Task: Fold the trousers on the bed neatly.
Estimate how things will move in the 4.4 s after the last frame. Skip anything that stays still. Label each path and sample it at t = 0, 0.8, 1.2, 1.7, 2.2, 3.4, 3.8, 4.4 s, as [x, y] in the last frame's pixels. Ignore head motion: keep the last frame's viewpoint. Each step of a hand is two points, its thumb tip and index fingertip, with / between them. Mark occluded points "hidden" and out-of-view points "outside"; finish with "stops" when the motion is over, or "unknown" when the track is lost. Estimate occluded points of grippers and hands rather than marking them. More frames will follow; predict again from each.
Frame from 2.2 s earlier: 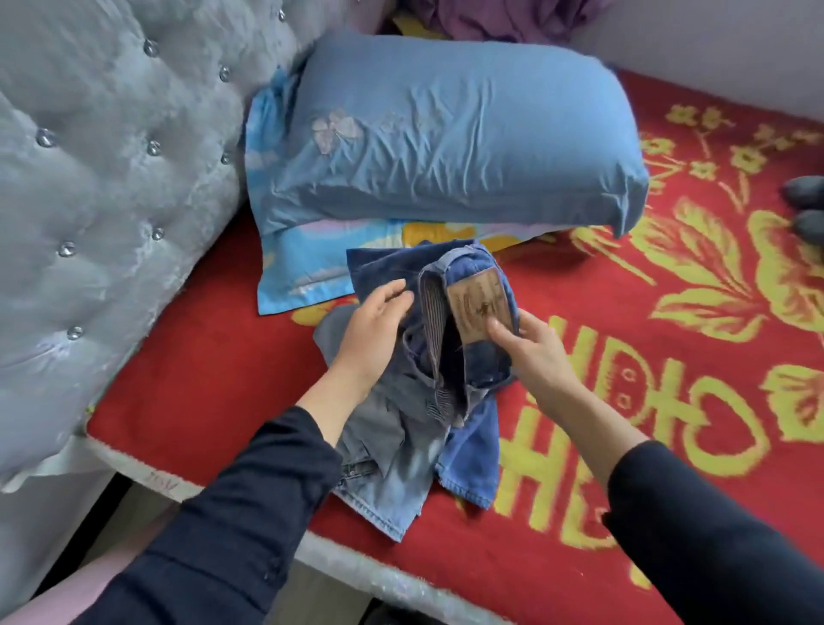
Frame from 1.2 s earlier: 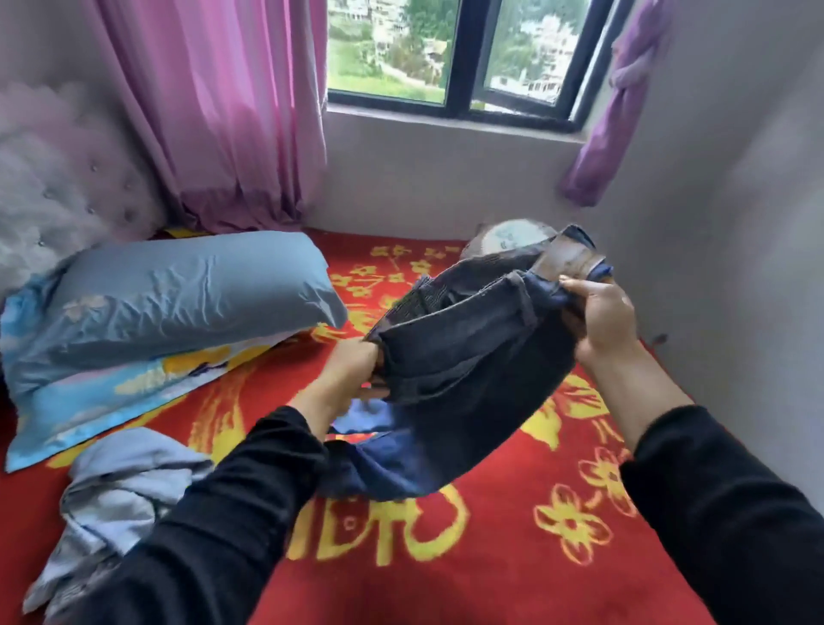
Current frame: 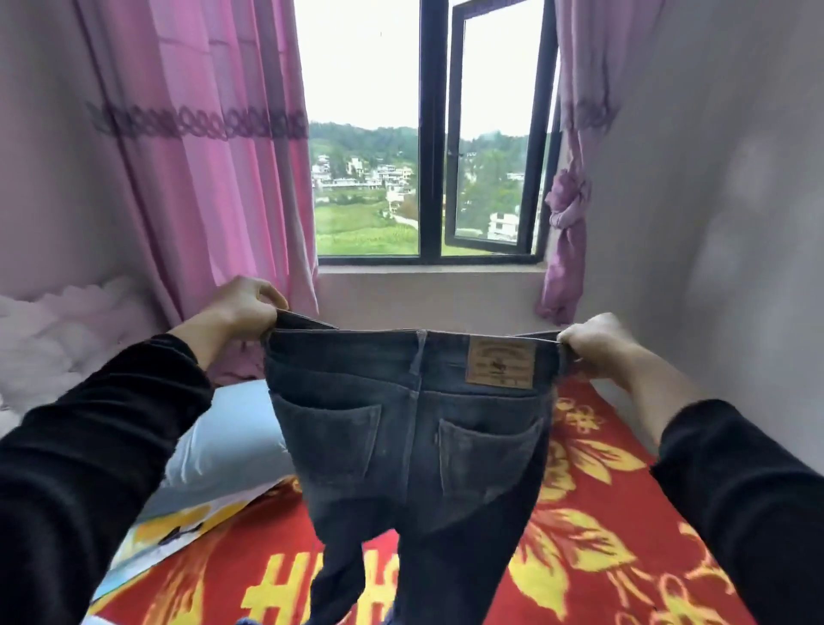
dark blue jeans with leather patch: [412, 477] [428, 345] [410, 284] [391, 320] [416, 614] outside outside outside
left hand: [275, 317]/[289, 313] [263, 140]/[276, 155] [291, 121]/[312, 137] [259, 209]/[262, 216] outside outside outside/[322, 606] [299, 551]/[288, 544]
right hand: [561, 345]/[560, 351] [551, 149]/[556, 141] [471, 178]/[491, 142] [490, 235]/[503, 216] [528, 606]/[545, 622] outside [371, 617]/[377, 612] [354, 539]/[360, 530]

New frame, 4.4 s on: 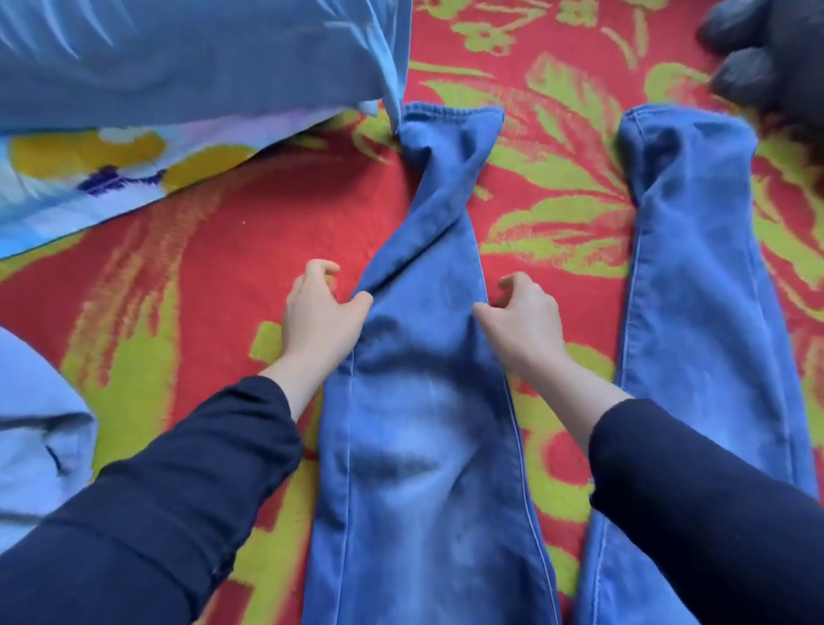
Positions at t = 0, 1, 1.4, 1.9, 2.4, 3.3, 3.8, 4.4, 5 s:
dark blue jeans with leather patch: [463, 477] [452, 379] [455, 405] [587, 486] [640, 541] [445, 544] [443, 581] outside outside
left hand: [361, 292]/[339, 269] [415, 166]/[412, 169] [413, 194]/[384, 151] [669, 397]/[668, 380] outside/[745, 510] [377, 489]/[392, 486] outside outside outside
right hand: [486, 302]/[497, 281] [477, 182]/[484, 194] [494, 196]/[504, 173] [739, 301]/[732, 292] [780, 389]/[777, 370] [444, 329]/[448, 266] outside outside outside

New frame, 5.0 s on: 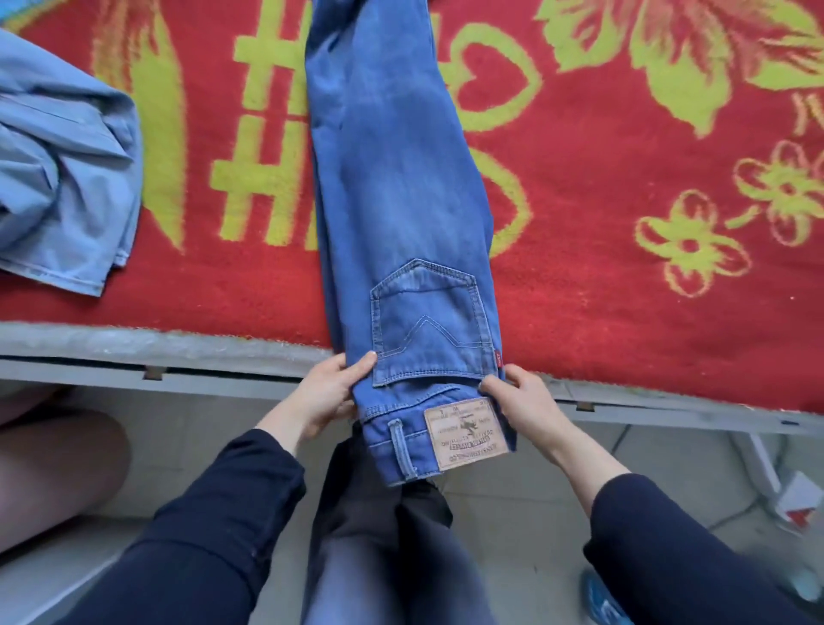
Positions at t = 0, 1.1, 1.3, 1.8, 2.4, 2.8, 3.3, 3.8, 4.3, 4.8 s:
dark blue jeans with leather patch: [406, 193] [382, 87] [371, 45] [378, 46] [383, 112] [388, 127] [399, 199] [420, 265] [410, 237] [387, 90]
left hand: [378, 356]/[387, 364] outside/[346, 1] outside outside [351, 84]/[315, 53] [333, 182]/[338, 203] [380, 346]/[379, 343] [398, 507]/[381, 471] [293, 289]/[349, 289] [307, 5]/[296, 9]
right hand: [476, 385]/[487, 391] outside outside outside [384, 86]/[391, 60] [425, 209]/[433, 171] [457, 371]/[465, 366] [491, 496]/[503, 464] [564, 296]/[508, 303] [432, 15]/[436, 8]

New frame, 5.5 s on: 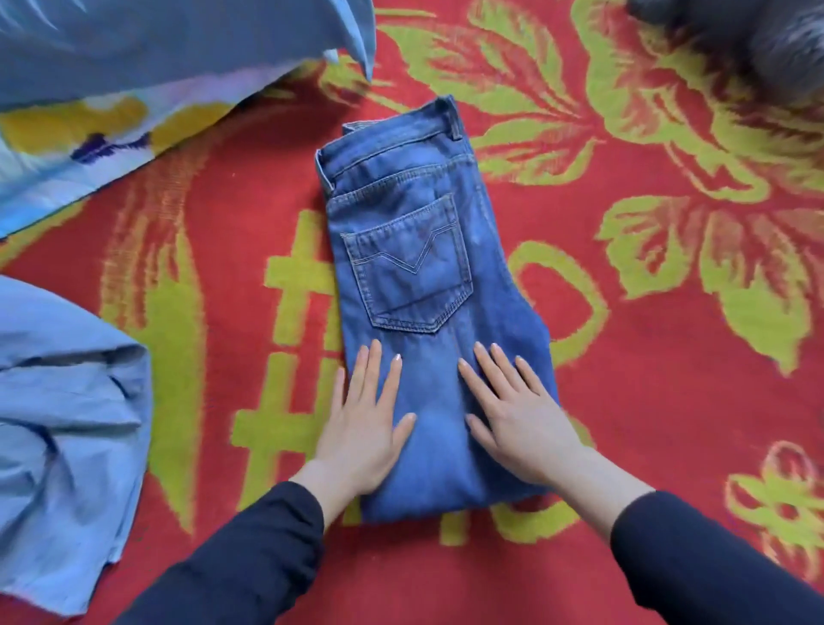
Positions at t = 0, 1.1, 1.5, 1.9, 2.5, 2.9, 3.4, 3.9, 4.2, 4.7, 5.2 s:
dark blue jeans with leather patch: [431, 322] [464, 505] [461, 414] [446, 366] [445, 374] [453, 436] [474, 572] outside hidden hidden hidden
left hand: [412, 415]/[391, 358] outside [379, 388]/[387, 376] [367, 284]/[375, 281] [387, 313]/[373, 273] [409, 422]/[437, 271] [454, 622]/[437, 510] outside unknown
right hand: [471, 418]/[470, 371] outside [517, 346]/[519, 336] [465, 264]/[480, 243] [470, 301]/[456, 293] [517, 426]/[492, 360] outside/[534, 524] outside unknown

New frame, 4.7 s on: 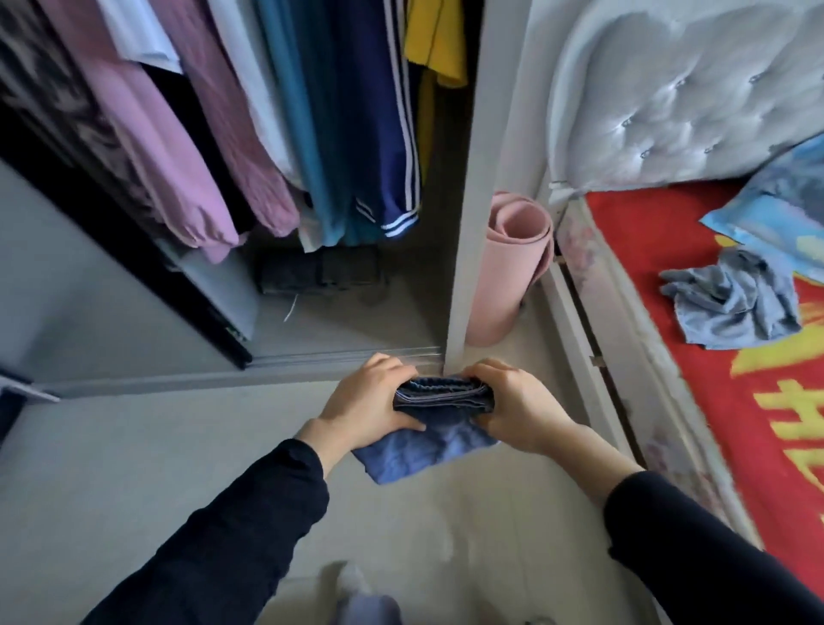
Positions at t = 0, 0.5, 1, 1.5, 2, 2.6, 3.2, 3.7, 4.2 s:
dark blue jeans with leather patch: [425, 425] [300, 339] [289, 324] [291, 316] [289, 313] stops
left hand: [428, 424]/[417, 380] [288, 332]/[290, 306] [280, 322]/[277, 305] [277, 347]/[280, 333] [271, 336]/[277, 325] [283, 329]/[275, 312] [273, 317]/[274, 305] [288, 283]/[296, 281] [444, 256]/[461, 256]
right hand: [472, 412]/[460, 385] [317, 331]/[318, 308] [300, 317]/[300, 304] [310, 343]/[300, 329] [300, 340]/[294, 324] [294, 333]/[291, 307] [299, 315]/[302, 305] [314, 279]/[328, 274] [465, 287]/[495, 278]

